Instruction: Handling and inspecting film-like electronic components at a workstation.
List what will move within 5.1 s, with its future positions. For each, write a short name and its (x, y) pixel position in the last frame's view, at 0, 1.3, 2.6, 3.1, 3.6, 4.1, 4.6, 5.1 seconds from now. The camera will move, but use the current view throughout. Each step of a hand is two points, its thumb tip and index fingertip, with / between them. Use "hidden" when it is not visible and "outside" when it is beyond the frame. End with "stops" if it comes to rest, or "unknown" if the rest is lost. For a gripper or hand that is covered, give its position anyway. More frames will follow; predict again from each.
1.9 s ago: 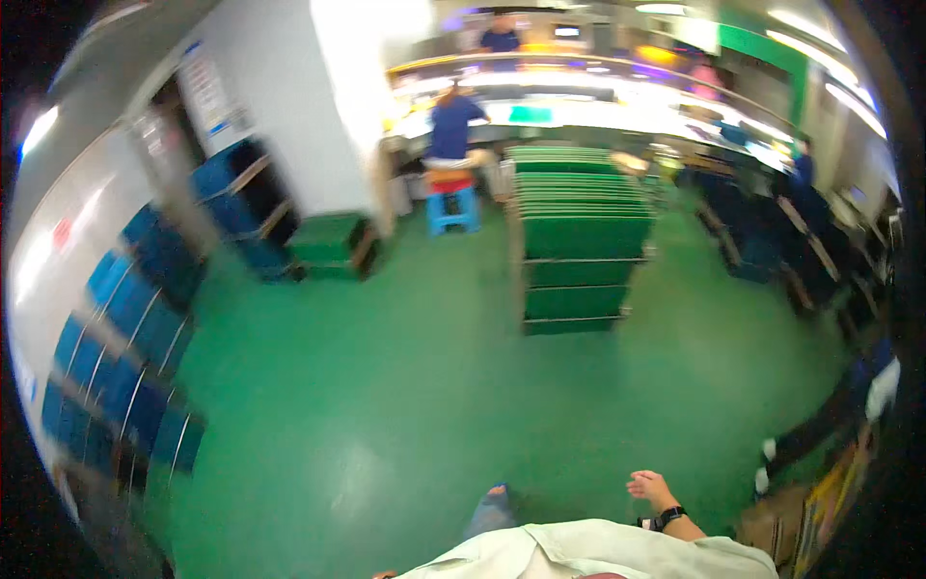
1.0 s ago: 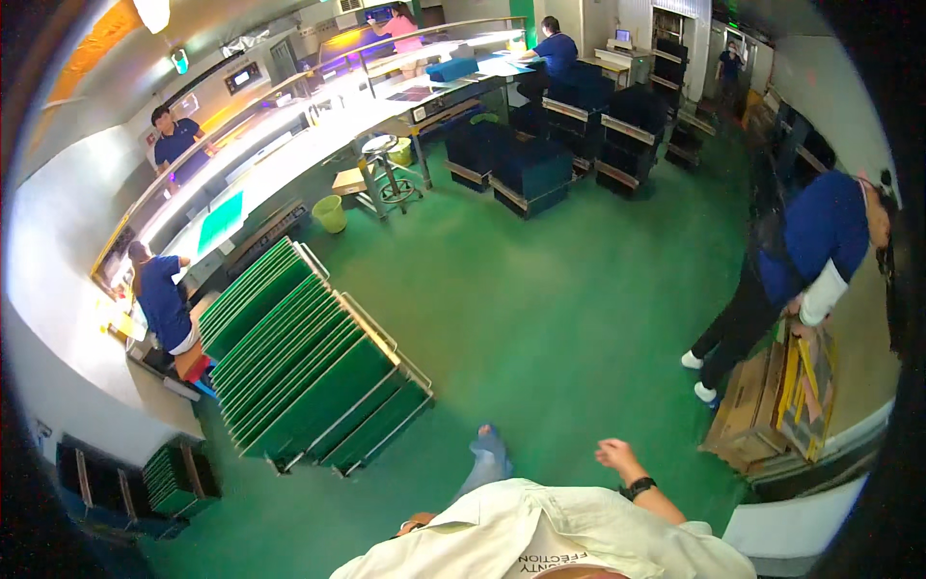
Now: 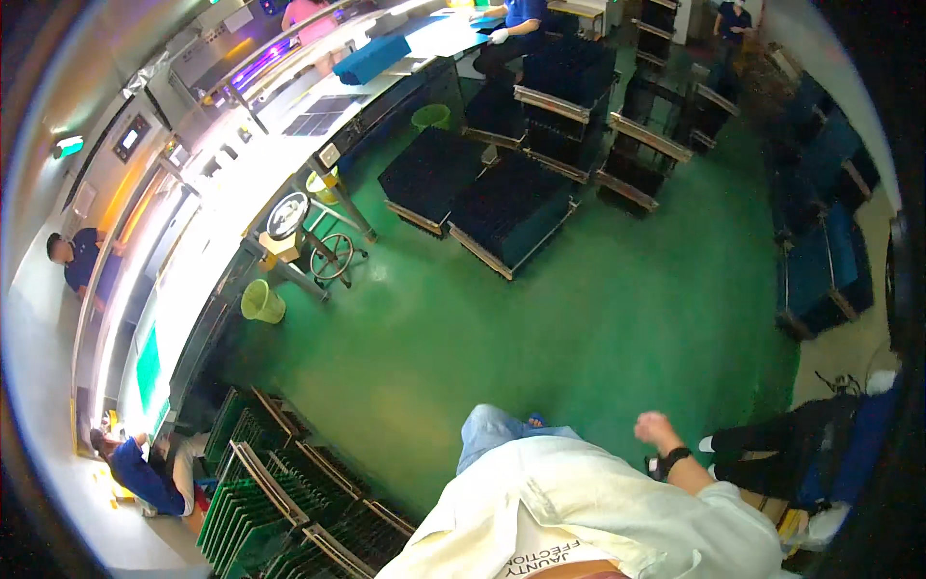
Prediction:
black patterned film sheet: (318, 114) (318, 114) (318, 114) (318, 114) (318, 114) (318, 114) (316, 124) (279, 111)
black patterned film sheet: hidden hidden hidden hidden (320, 117) (320, 117) (318, 125) (286, 115)
metal rack of dark blue boards: (511, 214) (511, 214) (525, 226) (496, 180) stops
left hand: (425, 501)/(421, 498) (464, 285)/(459, 288) (457, 280)/(453, 279) (433, 263)/(432, 272) (375, 324)/(374, 329) (304, 240)/(303, 246) (286, 192)/(285, 194) (290, 119)/(294, 123)
right hand: (641, 424)/(638, 424) (575, 237)/(572, 244) (581, 245)/(580, 255) (544, 241)/(546, 250) (443, 177)/(445, 183) (355, 131)/(353, 131) (336, 150)/(333, 149) (293, 111)/(292, 110)

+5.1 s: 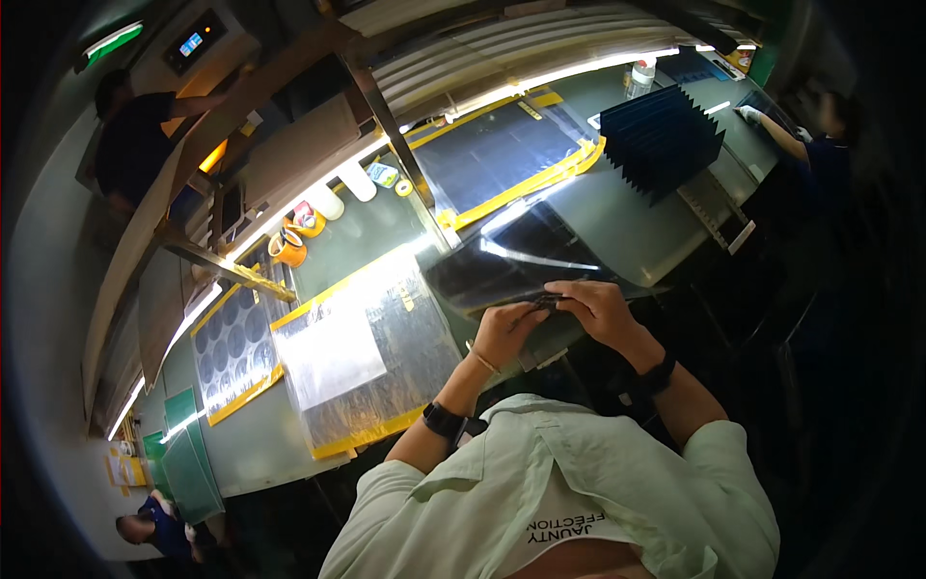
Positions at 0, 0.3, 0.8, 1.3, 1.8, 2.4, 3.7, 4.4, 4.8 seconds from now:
black patterned film sheet: (524, 263) (481, 329) (292, 308) (323, 329) outside stops
black patterned film sheet: (528, 268) (492, 328) (519, 297) (615, 256) (542, 293) (544, 305) (497, 300) (390, 280) (378, 310)
left hand: (543, 313)/(540, 310) (491, 309)/(508, 320) (204, 404)/(201, 389) (418, 366)/(419, 358) (456, 345)/(425, 302) (473, 306)/(475, 300) (440, 293)/(440, 291) (246, 325)/(249, 304) (233, 407)/(227, 387)
right hand: (560, 301)/(558, 292) (526, 313)/(525, 306) (621, 251)/(622, 253) (732, 227)/(732, 224) (556, 250)/(558, 249) (478, 293)/(487, 293) (634, 220)/(630, 226) (667, 324)/(662, 315) (628, 315)/(631, 301)

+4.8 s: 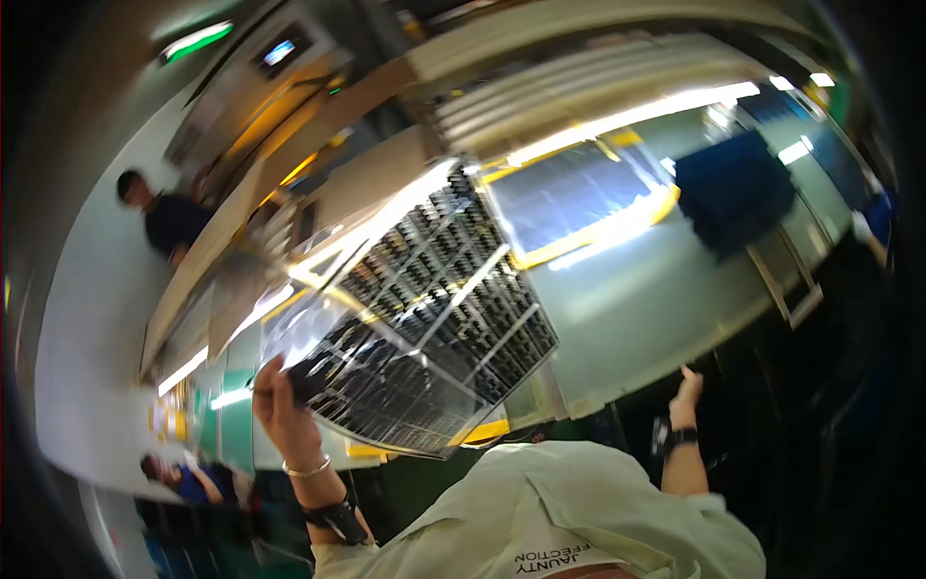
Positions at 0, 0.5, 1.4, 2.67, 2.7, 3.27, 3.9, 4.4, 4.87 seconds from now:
black patterned film sheet: (420, 326) (367, 375) (364, 559) (368, 561) (367, 560) (380, 548) (389, 550) (387, 568) (385, 569)
left hand: (273, 375)/(274, 359) (278, 435)/(274, 417) (333, 535)/(295, 525) (322, 549)/(317, 548) (322, 550)/(317, 549) (336, 547)/(333, 547) (359, 556)/(351, 548) (369, 565)/(366, 561) (381, 562)/(374, 556)
right hand: (685, 374)/(691, 361) (514, 342)/(512, 345) (310, 514)/(307, 517) (308, 540)/(301, 543) (307, 538)/(300, 541) (303, 514)/(310, 520) (354, 543)/(358, 538) (349, 545)/(354, 544) (357, 551)/(369, 551)

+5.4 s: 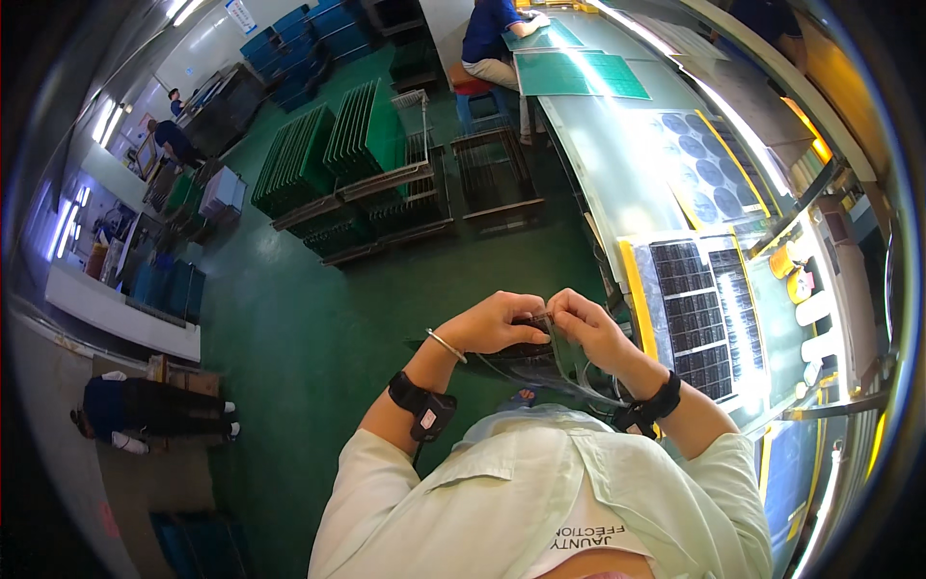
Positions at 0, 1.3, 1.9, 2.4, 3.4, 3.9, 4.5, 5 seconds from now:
black patterned film sheet: (543, 362) (586, 302) (604, 285) (651, 262) (595, 252) (621, 360) (618, 377) (587, 345)
left hand: (544, 343)/(540, 328) (545, 222)/(530, 216) (596, 208)/(585, 196) (550, 125)/(556, 96) (463, 176)/(433, 149) (638, 345)/(635, 344) (628, 333)/(626, 332) (573, 350)/(578, 296)
right hand: (555, 318)/(553, 324) (751, 423)/(741, 435) outside (620, 562)/(618, 564) (682, 330)/(679, 319) (661, 351)/(663, 348) (677, 356)/(676, 367) (614, 310)/(621, 266)

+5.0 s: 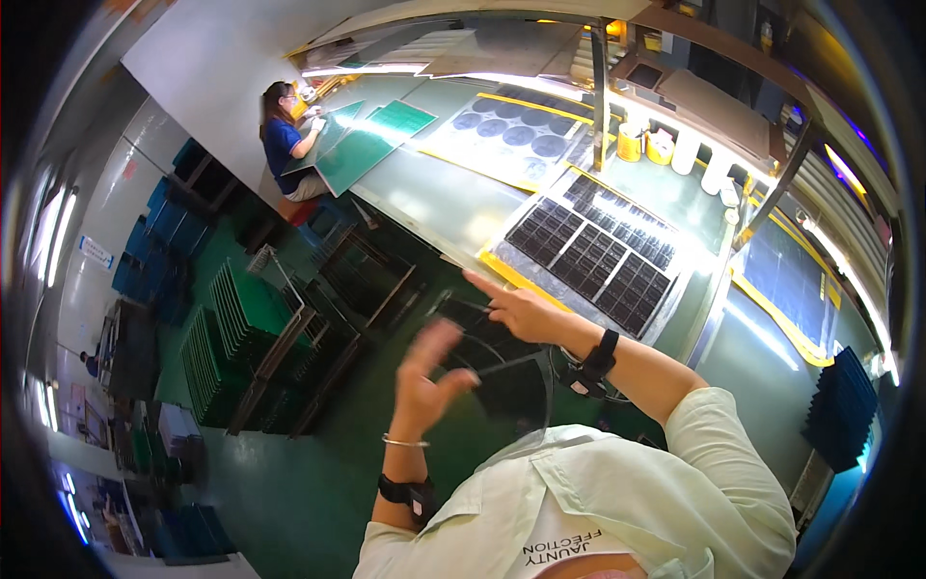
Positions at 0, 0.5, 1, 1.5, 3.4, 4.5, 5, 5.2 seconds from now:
black patterned film sheet: (499, 362) (470, 375) (509, 374) (521, 378) (513, 342) (778, 366) (769, 343) (771, 342)
left hand: (476, 381)/(445, 340) (477, 352)/(477, 347) (480, 343)/(475, 336) (509, 351)/(506, 350) (439, 287)/(434, 273) (629, 333)/(626, 310) (615, 332)/(622, 316) (627, 314)/(627, 309)
right hand: (499, 319)/(476, 283) (488, 343)/(486, 337) (496, 347)/(498, 344) (497, 341)/(503, 337) (717, 454)/(717, 453) (751, 452)/(752, 445) (752, 423)/(745, 422) (746, 430)/(741, 432)

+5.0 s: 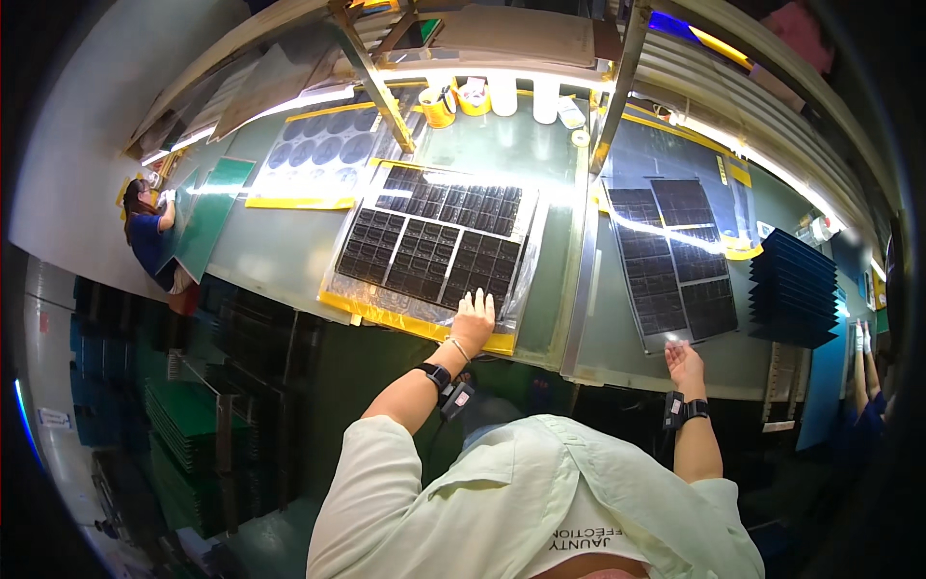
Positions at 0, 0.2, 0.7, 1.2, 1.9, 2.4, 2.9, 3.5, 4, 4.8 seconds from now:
black patterned film sheet: (435, 240) (434, 237) (422, 249) (401, 279) (403, 280) (423, 301) (437, 288) (304, 224) (276, 296) (382, 328)
left hand: (486, 315)/(488, 295) (487, 296)/(487, 290) (445, 295)/(449, 285) (426, 303)/(431, 305) (432, 288)/(437, 287) (454, 292)/(448, 299) (354, 276)/(354, 275) (146, 289)/(143, 266) (170, 399)/(163, 395) (310, 320)/(307, 317)
right hand: (687, 340)/(678, 342) (681, 352)/(677, 355) (523, 233)/(532, 214) (434, 293)/(435, 290) (439, 287)/(445, 276) (467, 255)/(472, 261) (657, 207)/(651, 215) (547, 276)/(535, 277) (433, 242)/(426, 243) (479, 221)/(446, 185)

